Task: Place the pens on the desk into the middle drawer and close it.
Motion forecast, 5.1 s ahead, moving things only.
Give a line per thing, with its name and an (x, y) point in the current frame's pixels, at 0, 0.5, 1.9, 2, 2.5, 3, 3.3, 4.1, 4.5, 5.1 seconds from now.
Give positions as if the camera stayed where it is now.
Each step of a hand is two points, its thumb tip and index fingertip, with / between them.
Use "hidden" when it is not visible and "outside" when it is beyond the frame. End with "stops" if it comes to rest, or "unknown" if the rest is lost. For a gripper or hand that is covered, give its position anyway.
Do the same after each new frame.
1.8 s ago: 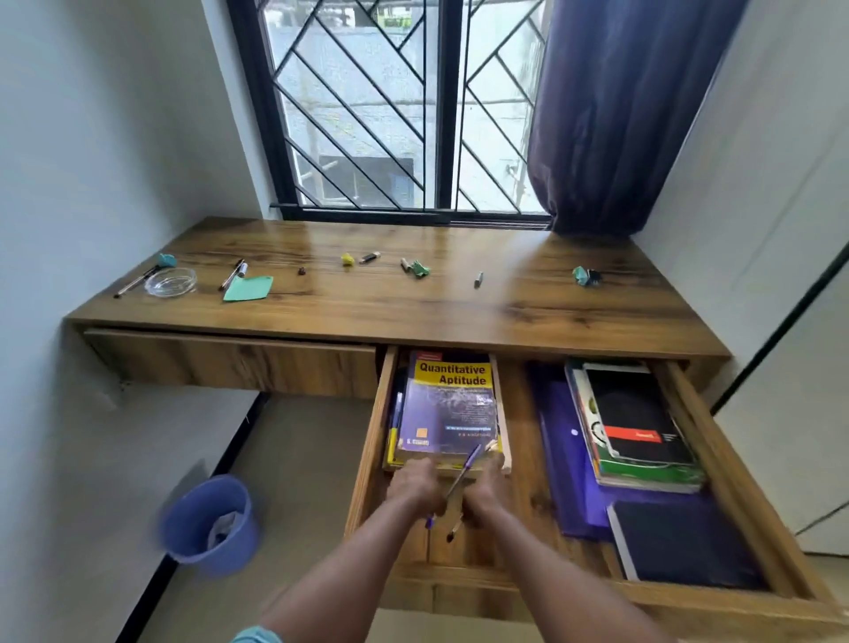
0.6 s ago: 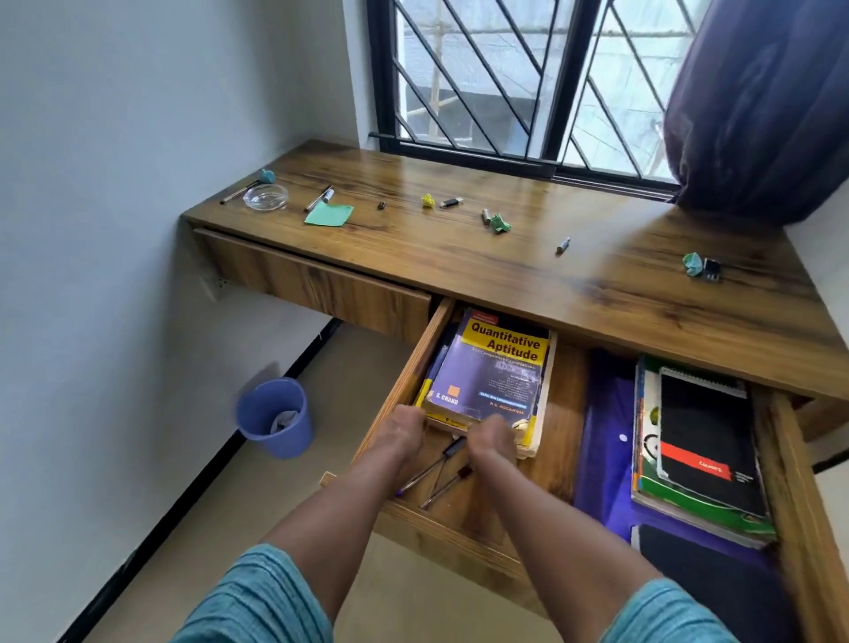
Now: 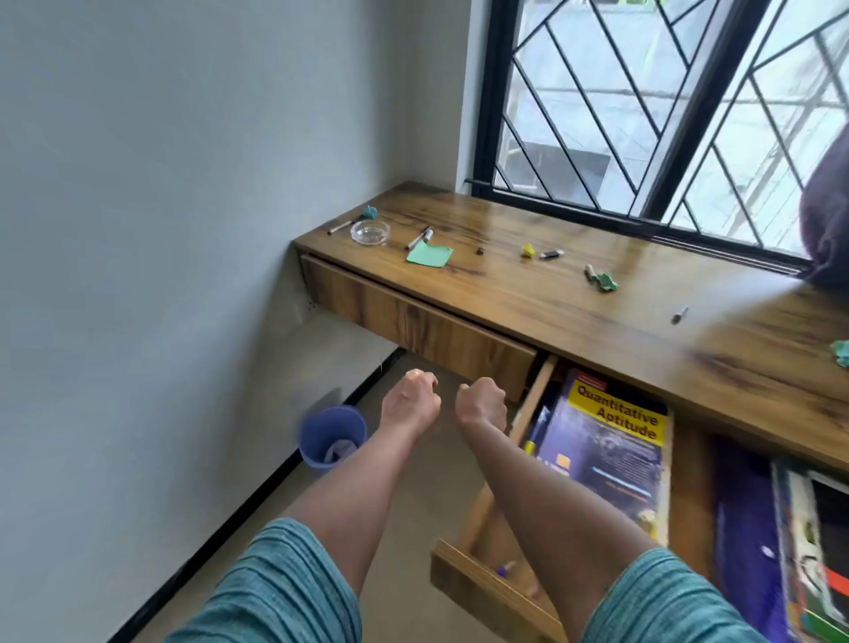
black ballpoint pen: (345, 224) (345, 224) (345, 216) (345, 211) (361, 217) (439, 297) (538, 399) (638, 602) (640, 611) (636, 640)
black ballpoint pen: (418, 237) (418, 237) (412, 219) (407, 217) (396, 229) (484, 323) (572, 416) (668, 611) (642, 626) outside
wooden drawer with books: (670, 530) (670, 530) (670, 530) (670, 530) (670, 530) (670, 530) (670, 530) (670, 530) (670, 530) (675, 561)
left hand: (431, 390)/(433, 379) (324, 326)/(328, 322) (337, 224)/(333, 229) (338, 220)/(337, 226) (358, 233)/(356, 240) (436, 319)/(434, 330) (534, 413)/(531, 415) (606, 607)/(600, 604) (596, 589)/(588, 587) (576, 630)/(498, 578)
right hand: (470, 388)/(469, 399) (361, 327)/(364, 334) (408, 233)/(410, 233) (405, 234)/(407, 233) (403, 247)/(409, 236) (450, 351)/(481, 313) (560, 434)/(601, 399) (654, 618)/(688, 596) (683, 626)/(685, 612) outside

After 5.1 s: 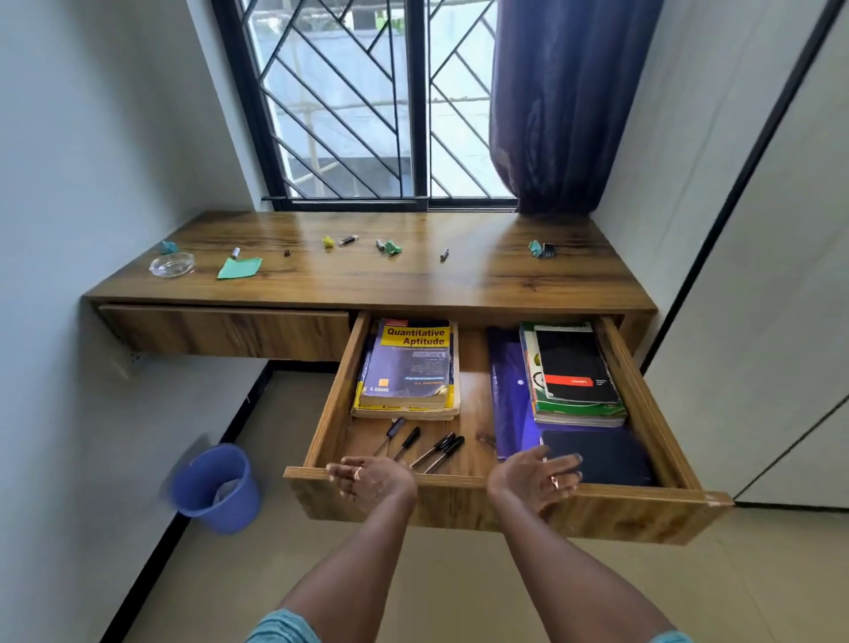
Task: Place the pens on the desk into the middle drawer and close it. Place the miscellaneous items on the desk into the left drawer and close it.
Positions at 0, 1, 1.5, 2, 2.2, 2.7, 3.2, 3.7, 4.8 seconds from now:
wooden drawer with books: (484, 418) (485, 390) (482, 360) (487, 359) (488, 358) (489, 359) (447, 364) stops
white AA battery: (379, 244) (379, 244) (379, 244) (379, 244) (379, 244) (379, 244) (379, 244) (379, 244) (344, 229)
left hand: (396, 466)/(338, 464) (413, 433)/(411, 435) (423, 351)/(420, 355) (429, 289)/(433, 312) (431, 292)/(434, 308) (434, 294)/(425, 313) (393, 282)/(398, 289) (362, 271)/(359, 277) (341, 221)/(341, 226)
right hand: (522, 466)/(550, 458) (499, 428)/(574, 422) (489, 356)/(551, 354) (493, 322)/(532, 324) (499, 322)/(539, 319) (493, 321)/(522, 315) (449, 270)/(452, 280) (437, 248)/(445, 251) (365, 221)/(367, 227)

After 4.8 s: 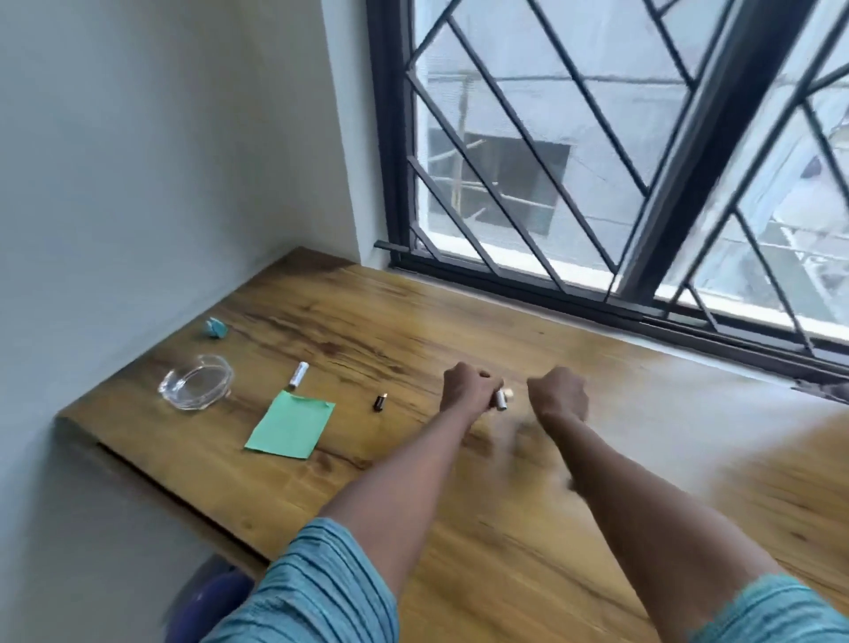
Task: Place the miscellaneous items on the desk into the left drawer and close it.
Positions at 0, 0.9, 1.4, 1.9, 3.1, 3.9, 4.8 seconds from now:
plain wooden drawer: (186, 517) (186, 517) (186, 517) (186, 517) (186, 517) (186, 517) (277, 563)
white AA battery: hidden (209, 363) (205, 374) (202, 386) stops
white AA battery: (500, 396) (192, 385) stops
white AA battery: (299, 375) (299, 375) (299, 375) hidden (201, 379) (205, 387) (205, 387)
left hand: (500, 381)/(495, 384) (192, 370)/(187, 366) (175, 356)/(189, 360) (171, 352)/(181, 362) (157, 371)/(167, 375) (169, 445)/(173, 430) (177, 619)/(200, 556)
right hand: (547, 387)/(545, 391) (204, 366)/(210, 358) (202, 377)/(203, 377) (282, 365)/(287, 358) (212, 368)/(204, 370) (274, 471)/(274, 464) outside/(254, 600)

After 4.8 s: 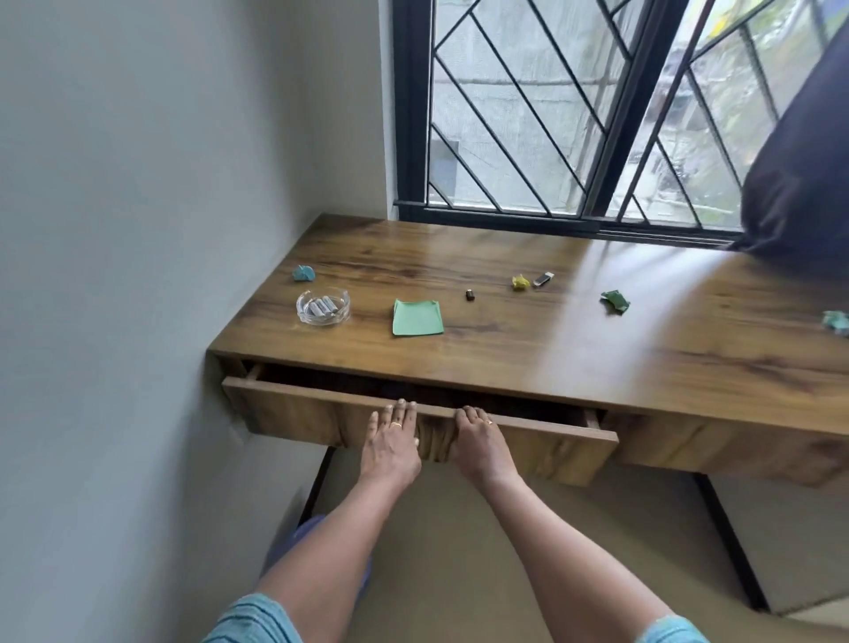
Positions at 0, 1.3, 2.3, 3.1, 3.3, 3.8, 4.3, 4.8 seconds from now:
plain wooden drawer: (418, 428) (382, 544) (369, 525) stops
white AA battery: (322, 308) (322, 308) (322, 308) (323, 307) (325, 313) (389, 407) (527, 639) outside
white AA battery: (314, 310) (314, 310) (314, 310) (316, 309) (318, 316) (380, 411) (515, 642) outside
white AA battery: (330, 305) (330, 305) (330, 305) (328, 303) (331, 309) (399, 404) (538, 634) outside
round clear glass dish: (322, 308) (322, 308) (322, 308) (321, 305) (323, 312) (388, 409) outside outside
left hand: (411, 431)/(407, 393) outside (286, 431)/(285, 449) (304, 305)/(301, 308) (312, 310)/(307, 308) (375, 397)/(369, 391) (493, 618)/(490, 588) outside
right hand: (462, 432)/(460, 404) outside (354, 445)/(364, 446) (347, 303)/(351, 310) (347, 312)/(343, 319) (422, 404)/(423, 409) (577, 636)/(565, 642) outside

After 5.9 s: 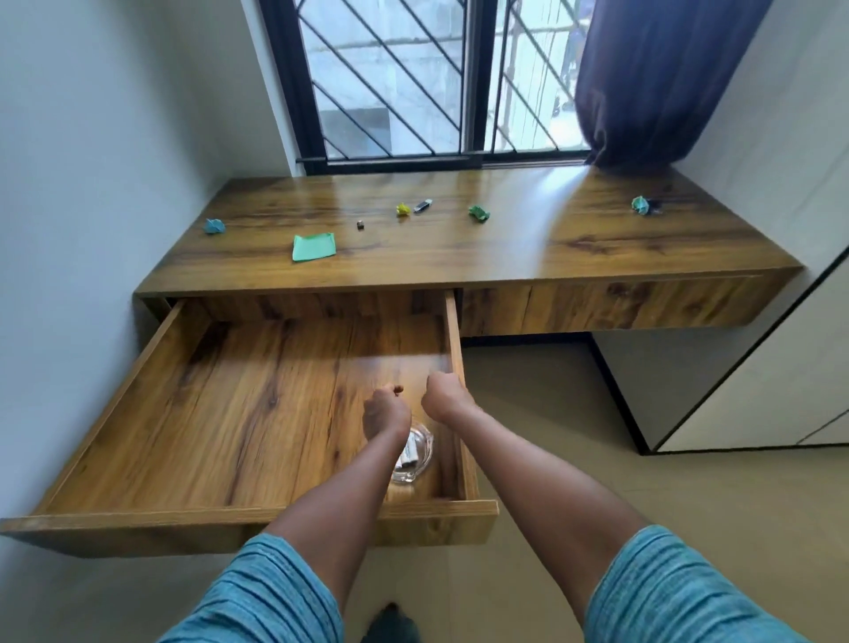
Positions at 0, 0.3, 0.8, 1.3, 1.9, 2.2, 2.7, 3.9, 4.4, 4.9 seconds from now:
wide black USB adapter: (654, 206) (654, 206) (654, 206) (654, 206) (650, 208) (647, 206) (610, 167) (508, 193) (488, 242) (371, 343)
slim black and silver USB drive: (422, 206) (422, 206) (422, 206) (422, 206) (422, 206) (422, 206) (422, 206) (447, 205) (426, 262) (320, 377)
left hand: (390, 397)/(399, 387) (459, 343)/(467, 333) (571, 274)/(573, 265) (610, 232)/(611, 227) (618, 207)/(614, 207) (612, 202)/(607, 203) (545, 187)/(542, 185) (449, 208)/(443, 204) (431, 260)/(421, 253) (328, 380)/(319, 381)
right hand: (436, 394)/(429, 398) (497, 350)/(489, 358) (607, 273)/(599, 281) (646, 227)/(643, 233) (658, 198)/(663, 205) (645, 197)/(650, 202) (608, 170)/(609, 170) (504, 199)/(511, 189) (484, 247)/(493, 240) (370, 347)/(370, 334)

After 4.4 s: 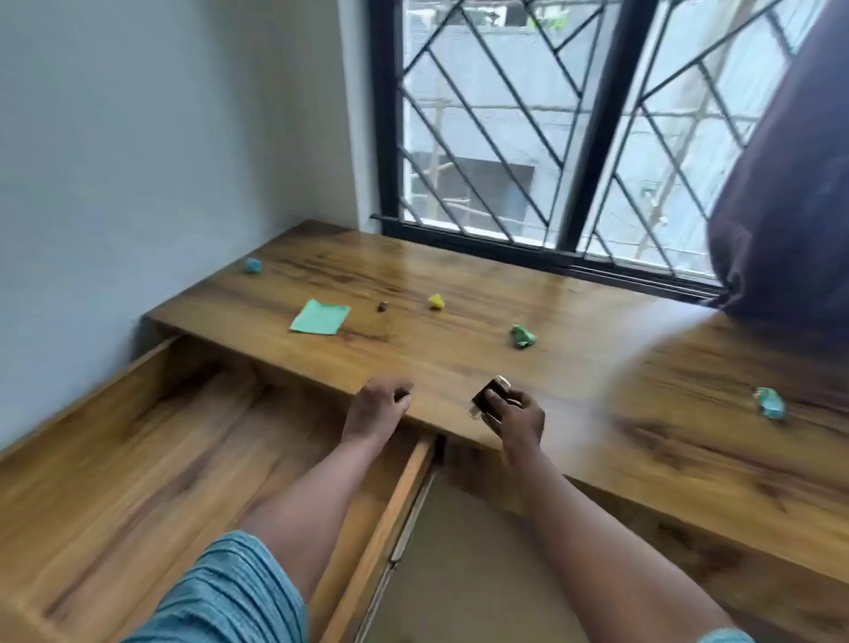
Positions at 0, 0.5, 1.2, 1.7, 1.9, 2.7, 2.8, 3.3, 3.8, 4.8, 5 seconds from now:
wide black USB adapter: (490, 396) (288, 475) (190, 578) (185, 586) (184, 588) hidden hidden hidden (184, 585) stops
slim black and silver USB drive: (402, 392) (226, 487) (171, 554) (171, 554) (165, 560) hidden hidden hidden (154, 565) stops
tiny black USB dongle: (382, 306) (382, 306) (382, 306) (382, 306) (382, 306) (382, 306) (382, 306) hidden hidden (121, 537) (115, 540)
left hand: (409, 393)/(405, 376) (231, 495)/(227, 488) (179, 550)/(174, 536) (181, 554)/(179, 533) (177, 558)/(177, 535) (313, 345)/(313, 341) (327, 330)/(327, 323) (319, 324)/(322, 319) (247, 362)/(254, 360) (138, 479)/(149, 473) (136, 483)/(147, 477)
right hand: (488, 397)/(500, 394) (290, 476)/(301, 457) (196, 572)/(218, 543) (193, 576)/(220, 549) (195, 574)/(219, 552) (350, 339)/(360, 337) (358, 322)/(368, 319) (379, 312)/(380, 310) (318, 364)/(326, 362) (121, 553)/(136, 527) (118, 546)/(137, 527)

